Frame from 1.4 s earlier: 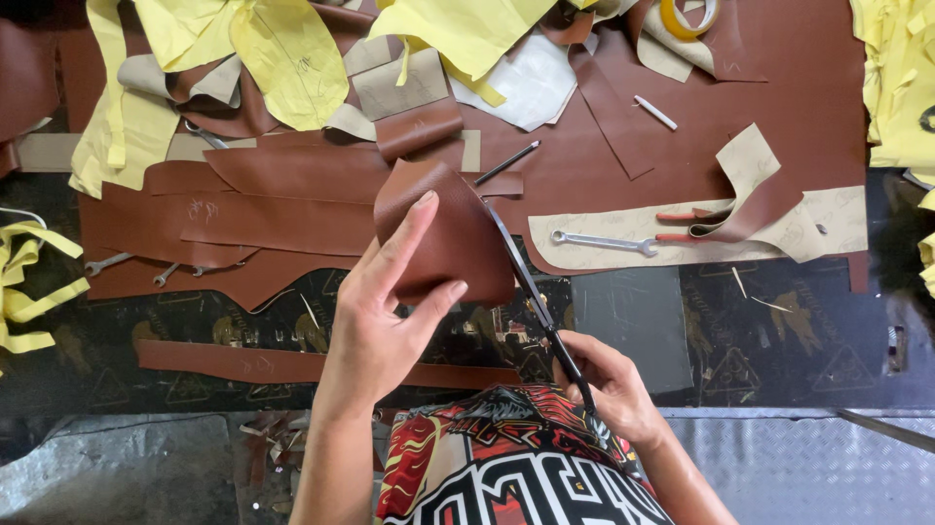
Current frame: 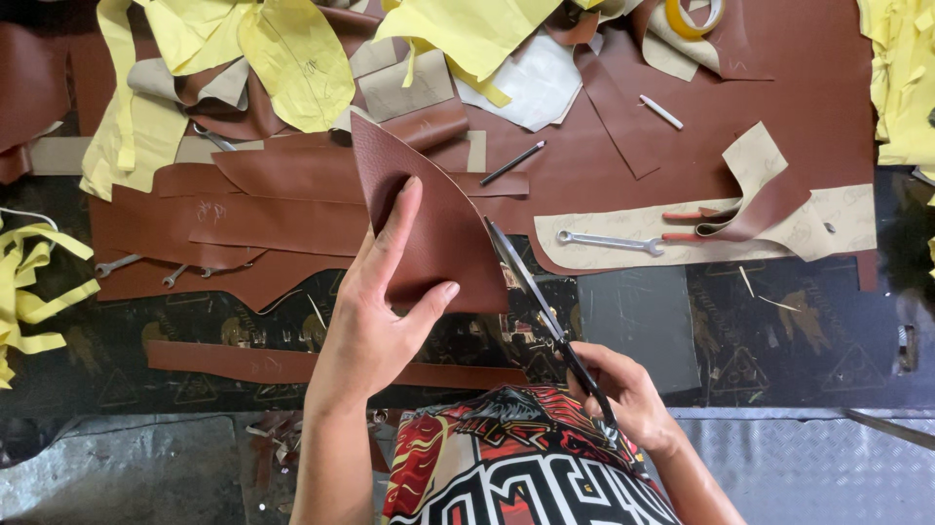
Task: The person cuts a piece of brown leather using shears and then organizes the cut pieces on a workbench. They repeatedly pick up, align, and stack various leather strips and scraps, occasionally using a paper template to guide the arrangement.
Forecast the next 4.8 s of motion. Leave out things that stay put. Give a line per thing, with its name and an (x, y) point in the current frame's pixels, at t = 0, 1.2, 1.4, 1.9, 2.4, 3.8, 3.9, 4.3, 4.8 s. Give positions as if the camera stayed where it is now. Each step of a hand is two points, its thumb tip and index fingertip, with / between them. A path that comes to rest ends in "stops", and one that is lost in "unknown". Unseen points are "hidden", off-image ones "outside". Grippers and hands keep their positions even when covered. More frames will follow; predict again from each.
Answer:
black tailor shears: (552, 324) (545, 310) (548, 318) (545, 317) (595, 219) (590, 197) stops
long wide brown leather panel: (435, 233) (459, 241) (461, 241) (460, 242) (447, 231) (361, 259) (352, 239) (355, 235) (284, 201)
left hand: (454, 287)/(412, 183) (474, 305)/(454, 196) (474, 301)/(448, 191) (473, 303)/(453, 194) (468, 287)/(425, 183) (265, 265)/(238, 248) (249, 253)/(221, 238) (283, 269)/(246, 247) (459, 307)/(469, 287)
right hand: (584, 405)/(561, 350) (573, 391)/(554, 342) (577, 396)/(554, 345) (565, 390)/(553, 343) (603, 283)/(610, 255) (462, 260)/(460, 254) (447, 241)/(445, 230) (491, 246)/(498, 234) (634, 214)/(650, 195)

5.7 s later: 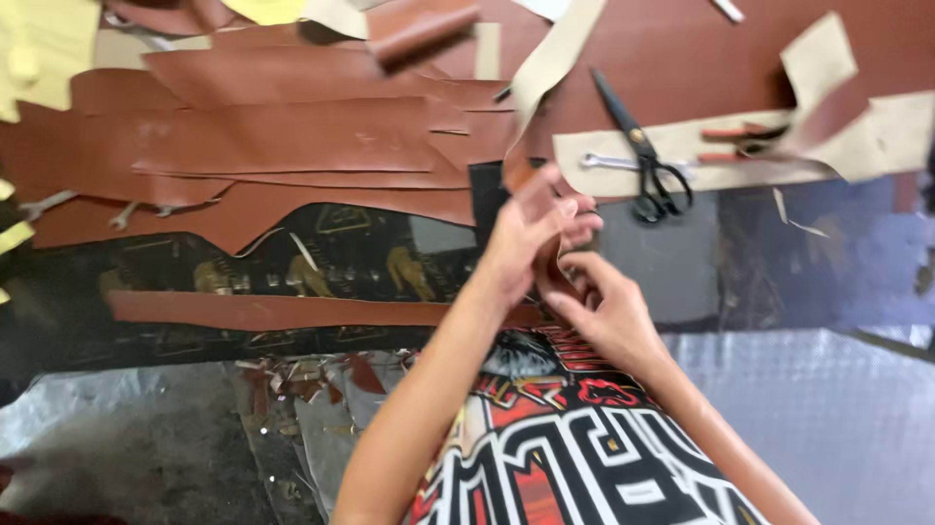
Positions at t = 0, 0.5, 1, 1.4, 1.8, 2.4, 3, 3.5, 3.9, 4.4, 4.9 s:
contoured brown leather strip: (529, 153) (535, 238) (483, 276) (437, 281) (349, 256) (391, 263) (455, 265) stops
long narrow brown leather strip: hidden hidden hidden hidden hidden hidden outside outside (600, 95) (581, 220) (490, 257)
left hand: (562, 204)/(565, 171) (387, 174)/(381, 147) (285, 250)/(311, 220) (264, 266)/(259, 255) (203, 255)/(191, 246) (245, 260)/(226, 247) (452, 255)/(457, 231) (438, 242)/(436, 222) (558, 171)/(583, 167) (360, 143)/(376, 152) (259, 243)/(277, 231)
right hand: (558, 291)/(566, 263) (728, 322)/(719, 320) (734, 281)/(728, 283) (669, 271)/(665, 266) (568, 254)/(569, 250) (608, 263)/(614, 250) (644, 68)/(661, 49) outside (581, 249)/(571, 246) (820, 289)/(805, 296) (772, 282)/(758, 278)

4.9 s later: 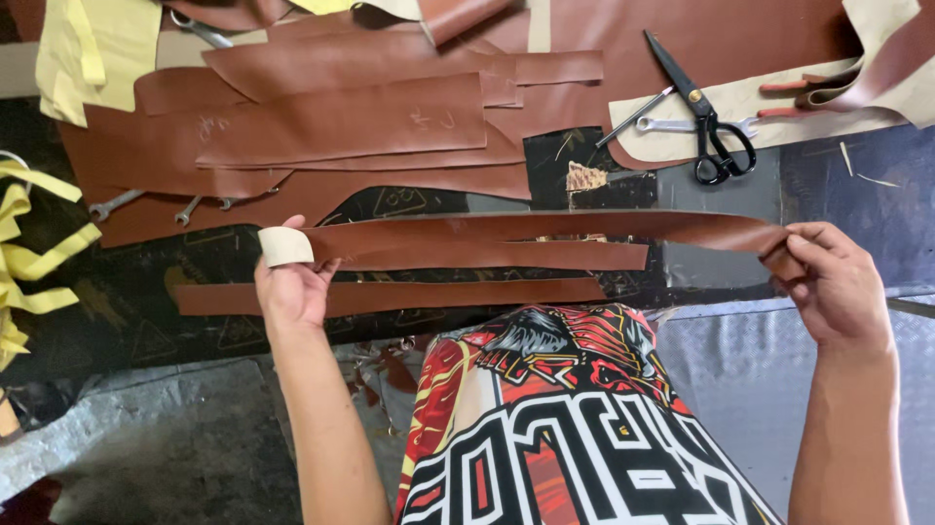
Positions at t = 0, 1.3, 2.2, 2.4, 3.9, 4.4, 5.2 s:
long narrow brown leather strip: (526, 227) (444, 251) (498, 259) stops
broad angular brown leather piece: hidden hidden outside outside (560, 131) (492, 49) (492, 49)
left hand: (279, 232)/(296, 219) (238, 260)/(204, 255) (409, 273)/(403, 255) (440, 242)/(437, 223) (428, 134)/(430, 87) (329, 101)/(316, 74) (468, 237)/(469, 220)
right hand: (798, 238)/(783, 236) (684, 207)/(696, 191) outside outside (670, 130)/(672, 138) (648, 93)/(656, 76) outside

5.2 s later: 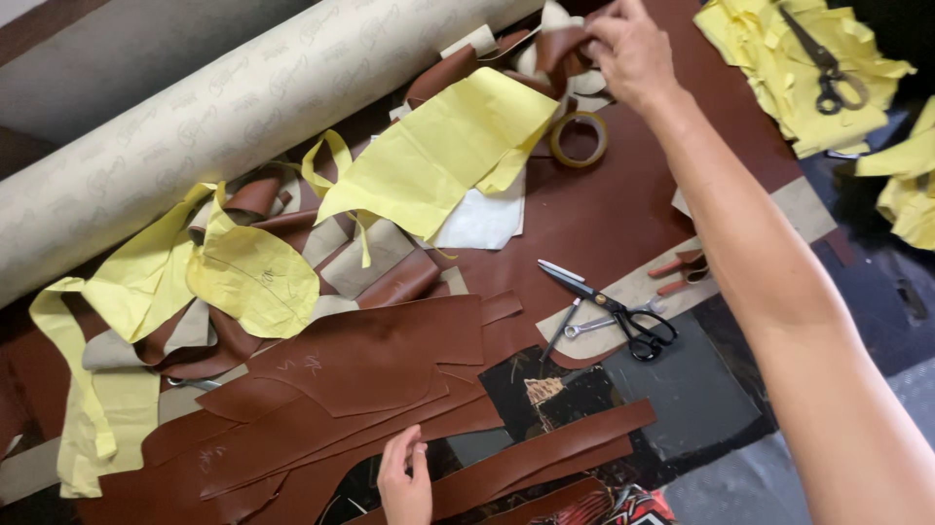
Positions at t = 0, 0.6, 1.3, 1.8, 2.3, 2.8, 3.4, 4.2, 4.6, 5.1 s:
contoured brown leather strip: (550, 443) (550, 443) (550, 443) (550, 443) (550, 443) (550, 443) (550, 443) (550, 443) (409, 444) (449, 450)
long narrow brown leather strip: (504, 467) (504, 467) (504, 467) (504, 467) (504, 467) (393, 465) (439, 428) (360, 327) stops
curved brown leather strip: (562, 47) (437, 285) (332, 366) (357, 451) (407, 425) (420, 414) (447, 390) (359, 311) stops
left hand: (418, 444)/(415, 427) (441, 369)/(416, 321) (140, 438)/(164, 410) outside/(115, 519) (223, 510)/(215, 510) (334, 479)/(316, 459) (298, 484)/(290, 462) (220, 428)/(217, 419) (287, 478)/(277, 474) (398, 440)/(397, 426)
right hand: (593, 49)/(585, 35) (456, 351)/(455, 328) (481, 464)/(479, 447) (520, 467)/(504, 448) (559, 385)/(565, 382) (555, 382)/(553, 361) (565, 336)/(577, 337) (495, 334)/(486, 314) (532, 403)/(528, 386) (557, 368)/(556, 359)

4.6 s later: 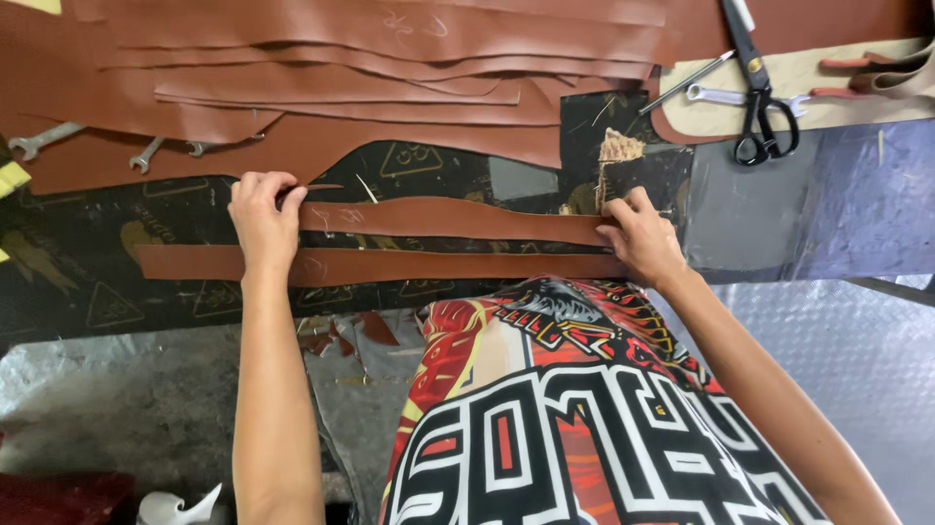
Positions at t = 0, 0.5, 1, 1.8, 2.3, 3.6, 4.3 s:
contoured brown leather strip: (453, 219) (502, 240) (473, 219) stops
tapered brown leather piece: hidden hidden outside (823, 67) (615, 108) (508, 170) outside
left hand: (305, 195)/(295, 186) (464, 205)/(469, 189) (521, 236)/(527, 218) (838, 67)/(874, 78) (561, 67)/(541, 23) (377, 144)/(376, 137) (400, 204)/(371, 181)
right hand: (599, 232)/(605, 214) (662, 206)/(664, 196) outside (876, 211)/(833, 163) (816, 216)/(788, 216) (710, 197)/(702, 210) outside

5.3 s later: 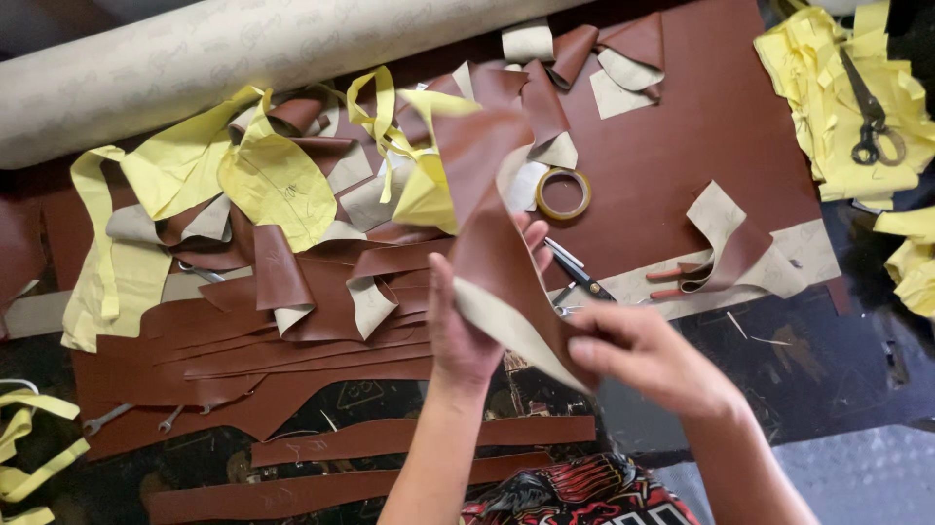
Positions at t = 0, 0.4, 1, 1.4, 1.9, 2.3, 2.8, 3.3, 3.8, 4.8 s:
long wide brown leather panel: (299, 359) (299, 359) (299, 359) (264, 358) (267, 277) (305, 263) hidden hidden hidden hidden
contoured brown leather strip: (409, 435) (409, 435) (409, 435) (409, 435) (409, 435) (409, 435) (409, 435) (409, 435) (409, 435) (312, 427)
long narrow brown leather strip: hidden hidden hidden (253, 342) (271, 256) (300, 240) hidden hidden hidden hidden
curved brown leather strip: hidden hidden hidden (258, 325) (267, 248) (293, 234) hidden hidden hidden hidden
tapered brown leather piece: (324, 292) (324, 292) (324, 292) (324, 292) (189, 230) (239, 192) hidden hidden hidden hidden
wide curved brown leather piece: (500, 248) (466, 314) (434, 184) (434, 184) (434, 184) (427, 167) hidden hidden hidden hidden
large yellow paper template: (427, 175) (427, 175) (427, 175) (456, 253) (354, 129) (330, 146) (330, 146) hidden hidden hidden
long contoured brown leather strip: (351, 486) (351, 486) (351, 486) (351, 486) (351, 486) (351, 486) (351, 486) (306, 454) (329, 457) (271, 485)
left hand: (422, 257)/(495, 210) (334, 291)/(307, 261) (408, 375)/(376, 342) (360, 340)/(309, 314) (328, 255)/(307, 229) (370, 217)/(346, 180) (339, 441)/(328, 429) (229, 482)/(199, 472) (248, 485)/(213, 471) (195, 477)/(170, 468)
right hand: (575, 348)/(558, 335) (645, 352)/(637, 350) (464, 326)/(448, 255) (449, 227)/(434, 204) (392, 193)/(380, 139) (456, 342)/(445, 315) (413, 354)/(406, 347) (384, 419)/(369, 395) (463, 423)/(467, 404) (433, 391)/(433, 380)

